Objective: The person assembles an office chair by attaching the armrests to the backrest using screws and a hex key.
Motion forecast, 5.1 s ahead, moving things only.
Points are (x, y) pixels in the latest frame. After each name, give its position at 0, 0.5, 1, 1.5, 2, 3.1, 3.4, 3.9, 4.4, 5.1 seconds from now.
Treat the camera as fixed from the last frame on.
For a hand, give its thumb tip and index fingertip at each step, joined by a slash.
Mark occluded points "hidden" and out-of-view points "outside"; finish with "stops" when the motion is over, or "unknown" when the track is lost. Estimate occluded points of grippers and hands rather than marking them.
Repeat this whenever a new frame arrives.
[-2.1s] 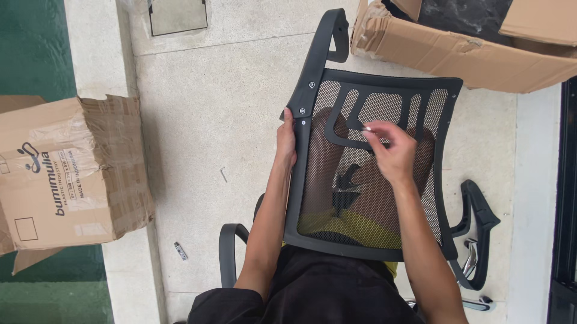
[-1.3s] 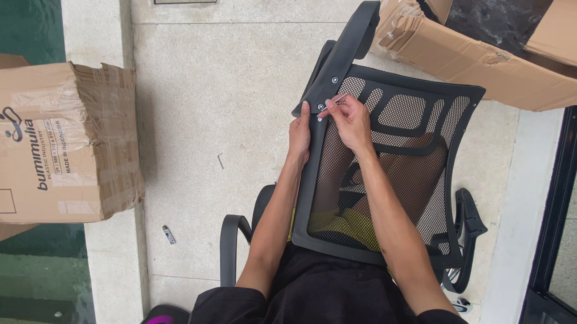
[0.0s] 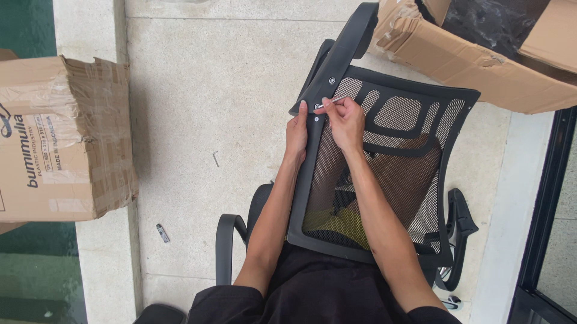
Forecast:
silver hex key: (332, 102) (334, 108) (333, 115) (322, 118) (317, 120) (314, 113) (311, 111) (310, 104) (306, 90) (336, 76)
black plastic armrest: (343, 52) (344, 56) (343, 57) (342, 59) (345, 61) (346, 53) (346, 54) (346, 52) (347, 54) (356, 41)
left hand: (304, 103)/(315, 121) (306, 107)/(315, 124) (306, 107)/(315, 124) (306, 108)/(315, 126) (310, 116)/(314, 132) (313, 127)/(309, 128) (310, 119)/(301, 122) (304, 102)/(299, 101) (311, 90)/(318, 85) (335, 75)/(341, 62)
right hand: (324, 100)/(325, 104) (322, 106)/(326, 110) (326, 113)/(332, 116) (322, 116)/(327, 133) (319, 122)/(309, 138) (327, 132)/(322, 128) (329, 129)/(322, 128) (330, 129)/(323, 129) (352, 112)/(349, 101) (354, 111)/(352, 103)

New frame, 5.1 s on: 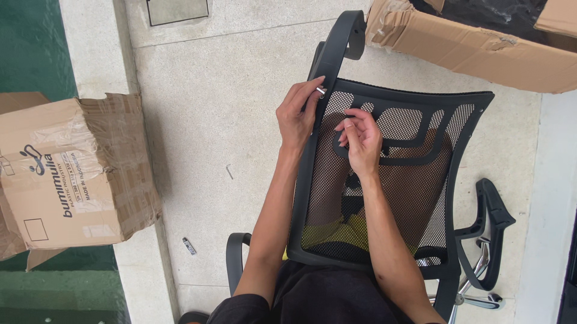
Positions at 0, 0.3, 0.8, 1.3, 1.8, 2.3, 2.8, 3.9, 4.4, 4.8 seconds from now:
black mesh chair backrest: (380, 178) (381, 179) (382, 178) (382, 177) (383, 177) (385, 180) (389, 180) (384, 196) stops
silver hex key: (320, 90) (323, 93) (320, 96) (322, 97) (320, 102) (323, 103) (315, 97) hidden hidden (336, 102)
black plastic armrest: (335, 52) (337, 53) (338, 53) (338, 53) (338, 51) (334, 51) (332, 46) (338, 60) (351, 49) (346, 58)
left hand: (320, 89)/(323, 76) (324, 93)/(327, 81) (321, 92)/(323, 81) (322, 92)/(325, 81) (322, 93)/(329, 82) (322, 94)/(323, 92) (336, 99)/(308, 72) (324, 105)/(328, 100) (336, 104)/(337, 101) (334, 101)/(332, 95)
right hand: (347, 121)/(345, 112) (348, 121)/(345, 112) (348, 121)/(345, 112) (348, 120)/(346, 112) (349, 120)/(346, 111) (322, 105)/(317, 97) (313, 97)/(318, 89) (319, 99)/(315, 97) (332, 102)/(332, 93) (327, 103)/(339, 108)

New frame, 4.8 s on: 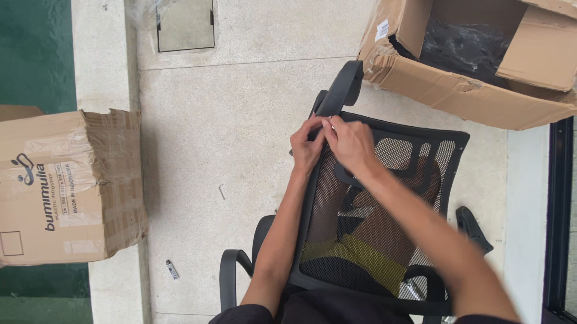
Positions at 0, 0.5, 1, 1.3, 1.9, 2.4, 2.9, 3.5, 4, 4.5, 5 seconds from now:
black mesh chair backrest: (377, 214) (377, 215) (378, 213) (376, 209) (361, 224) (359, 226) (381, 214) (380, 210) (381, 214) (378, 217) (374, 213)
silver hex key: (331, 125) (328, 129) (321, 127) (317, 126) (309, 129) (311, 125) (305, 126) (302, 122) (310, 122) hidden hidden
black plastic armrest: (341, 88) (339, 90) (339, 91) (333, 88) (340, 98) (345, 97) (335, 90) (330, 89) (330, 91) (337, 77) (344, 77)
left hand: (329, 124)/(328, 119) (328, 126)/(329, 124) (329, 124)/(333, 123) (323, 121)/(325, 118) (324, 128)/(322, 125) (326, 124)/(323, 122) (321, 124)/(316, 123) (315, 125)/(315, 121) (320, 127)/(320, 123) (320, 127)/(320, 127) (324, 125)/(326, 124)
right hand: (324, 126)/(334, 131) (330, 130)/(343, 131) (325, 123)/(339, 135) (321, 119)/(327, 146) (367, 127)/(381, 139) (366, 138)/(378, 146) (366, 127)/(379, 130) (372, 124)/(375, 127) (372, 124)/(373, 111) (315, 125)/(320, 117) (320, 126)/(325, 117)

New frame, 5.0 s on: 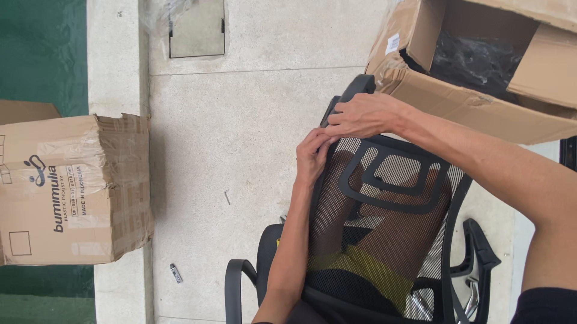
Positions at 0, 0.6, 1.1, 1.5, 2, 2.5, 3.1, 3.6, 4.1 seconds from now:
black mesh chair backrest: (384, 227) (385, 224) (387, 227) (385, 225) (382, 228) (379, 223) (375, 219) (376, 220) (378, 223)
silver hex key: hidden hidden hidden hidden (331, 144) (335, 145) (328, 142) (301, 154) (304, 163)
black plastic armrest: (357, 90) (351, 103) (349, 98) (354, 99) (349, 100) (357, 91) (355, 91) (337, 106) (335, 109)
left hand: (335, 137)/(338, 136) (331, 139)/(334, 138) (332, 137)/(334, 135) (335, 135)/(338, 136) (335, 138)/(336, 137) (336, 139)/(336, 139) (333, 136)/(332, 134) (307, 154)/(308, 150) (313, 161)/(315, 158)
right hand: (332, 137)/(337, 129) (328, 143)/(338, 152) (334, 140)/(347, 142) (332, 139)/(346, 155) (340, 136)/(336, 132) (334, 146)/(339, 133) (326, 140)/(331, 132) (343, 137)/(332, 134) (340, 146)/(329, 144)

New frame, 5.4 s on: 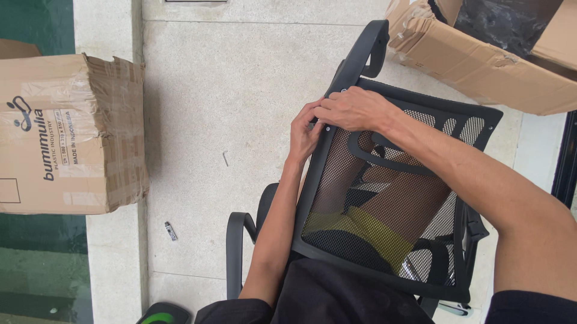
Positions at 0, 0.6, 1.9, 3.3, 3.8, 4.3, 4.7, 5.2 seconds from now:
black mesh chair backrest: (389, 189) (385, 183) (364, 198) (396, 218) (396, 218) (396, 218) (396, 218) (407, 225)
silver hex key: hidden (306, 108) hidden (487, 213) (468, 218) (479, 218) (482, 229) (475, 227)
black plastic armrest: (474, 232) (474, 232) (474, 232) (474, 232) (474, 232) (474, 232) (474, 232) (480, 249)
black plastic armrest: (361, 56) (352, 56) (331, 71) (506, 123) (506, 123) (506, 123) (506, 123) (531, 111)
left hand: (328, 116)/(329, 112) (315, 105)/(319, 105) (311, 78)/(308, 73) (475, 212)/(471, 210) outside outside (473, 236)/(481, 222) (476, 224)/(463, 218)
right hand: (319, 120)/(323, 111) (356, 89)/(362, 68) (377, 112)/(386, 103) (494, 209)/(477, 189) (469, 222)/(471, 218) (482, 224)/(480, 218) (485, 228)/(496, 227) (449, 233)/(464, 246)

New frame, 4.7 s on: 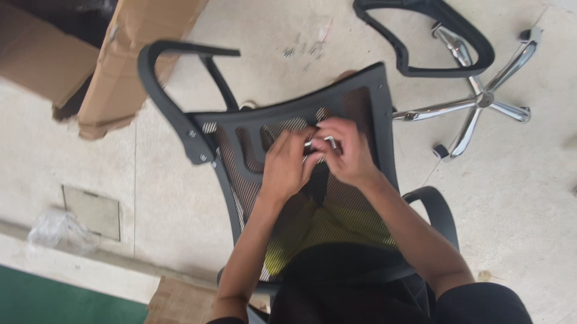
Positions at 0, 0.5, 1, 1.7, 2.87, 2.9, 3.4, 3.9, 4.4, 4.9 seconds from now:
black mesh chair backrest: (311, 184) (315, 179) (314, 182) (293, 177) (336, 201) (338, 202) (336, 205) (337, 212) stops
silver hex key: (319, 141) (325, 130) (323, 130) (280, 138) (354, 141) (352, 142) (345, 151) (298, 104) (321, 121) (346, 123)
black plastic armrest: (428, 34) (423, 28) (399, 22) (394, 24) (407, 134) (409, 133) (377, 135) (392, 100) (485, 152) (534, 110)
black plastic armrest: (162, 90) (154, 75) (150, 93) (138, 133) (240, 132) (239, 134) (234, 143) (226, 113) stops
left hand: (324, 156)/(315, 131) (317, 137)/(310, 139) (316, 136)/(305, 144) (273, 148)/(268, 148) (346, 145)/(346, 142) (344, 145)/(345, 142) (339, 147)/(343, 141) (293, 121)/(302, 108) (354, 140)/(327, 135) (393, 129)/(371, 145)
right hand: (317, 141)/(321, 124) (386, 59)/(414, 40) (397, 39)/(404, 40) (448, 74)/(456, 59) (453, 189)/(448, 187) (457, 189)/(451, 186) (426, 181)/(423, 178) (456, 181)/(448, 169) (454, 258)/(480, 231) (530, 269)/(553, 177)

